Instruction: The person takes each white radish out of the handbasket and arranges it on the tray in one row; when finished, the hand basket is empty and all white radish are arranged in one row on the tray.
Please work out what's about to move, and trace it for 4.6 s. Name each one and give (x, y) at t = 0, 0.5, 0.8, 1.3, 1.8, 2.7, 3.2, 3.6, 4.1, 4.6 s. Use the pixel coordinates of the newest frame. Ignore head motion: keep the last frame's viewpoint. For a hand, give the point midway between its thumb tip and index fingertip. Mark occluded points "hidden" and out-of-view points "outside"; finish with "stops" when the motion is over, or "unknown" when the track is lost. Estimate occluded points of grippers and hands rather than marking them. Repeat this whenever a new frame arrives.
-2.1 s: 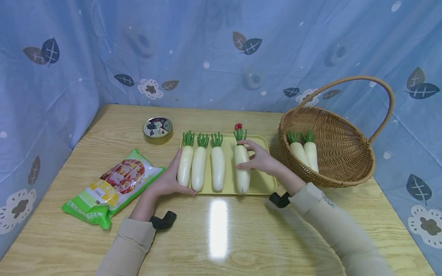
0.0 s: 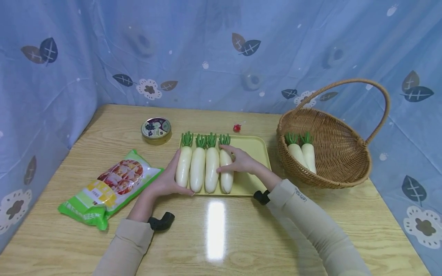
right hand: (220, 157) (223, 156) (226, 155) (232, 153) (237, 153) (257, 147) (271, 144) (283, 139) (298, 135) (310, 125)

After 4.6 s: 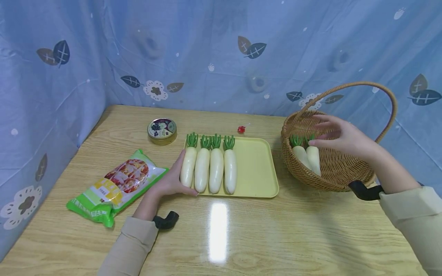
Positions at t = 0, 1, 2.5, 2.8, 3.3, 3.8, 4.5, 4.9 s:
white radish with green top: (314, 159) (314, 159) (314, 159) (313, 159) (314, 157) (316, 153) (319, 142) (320, 141)
right hand: (315, 128) (317, 126) (312, 147) (311, 150) (310, 150) (314, 143) (319, 130) (321, 127)

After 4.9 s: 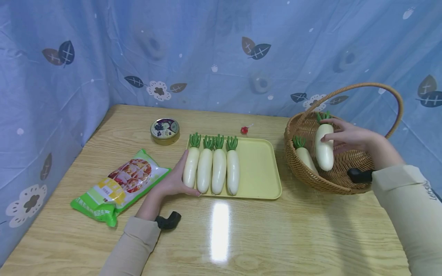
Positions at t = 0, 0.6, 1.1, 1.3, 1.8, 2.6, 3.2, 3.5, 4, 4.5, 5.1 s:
white radish with green top: (325, 145) (325, 148) (324, 153) (325, 156) (323, 164) (308, 174) (293, 176) (287, 177) (274, 176) (262, 171) (256, 168)
right hand: (325, 129) (326, 131) (324, 136) (325, 137) (324, 144) (309, 153) (293, 156) (286, 159) (273, 158) (261, 155) (256, 155)

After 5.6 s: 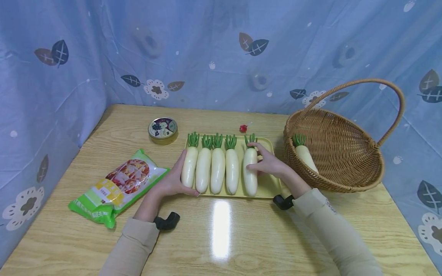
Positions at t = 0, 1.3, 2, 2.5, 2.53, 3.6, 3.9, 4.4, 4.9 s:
right hand: (249, 156) (241, 156) (244, 155) (249, 155) (249, 155) (263, 152) (270, 150) (285, 146) (297, 138)

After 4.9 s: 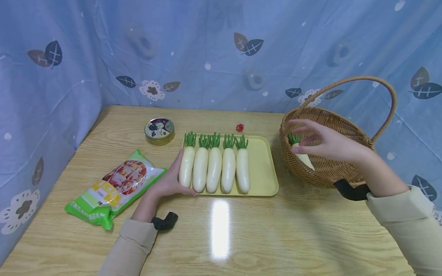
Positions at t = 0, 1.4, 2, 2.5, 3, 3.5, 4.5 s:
white radish with green top: (303, 157) (303, 157) (303, 157) (302, 157) (302, 157) (303, 155) (313, 144)
right hand: (293, 135) (304, 131) (298, 141) (297, 145) (297, 149) (299, 147) (310, 131)

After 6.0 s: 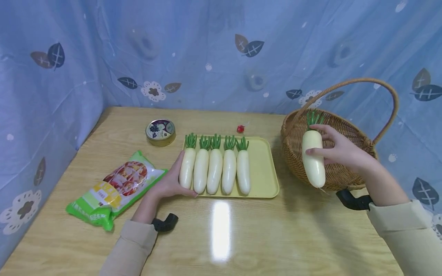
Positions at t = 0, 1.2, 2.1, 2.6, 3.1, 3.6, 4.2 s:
white radish with green top: (314, 155) (287, 169) (265, 172) (260, 172) (258, 170) stops
right hand: (312, 137) (284, 152) (261, 157) (256, 159) stops

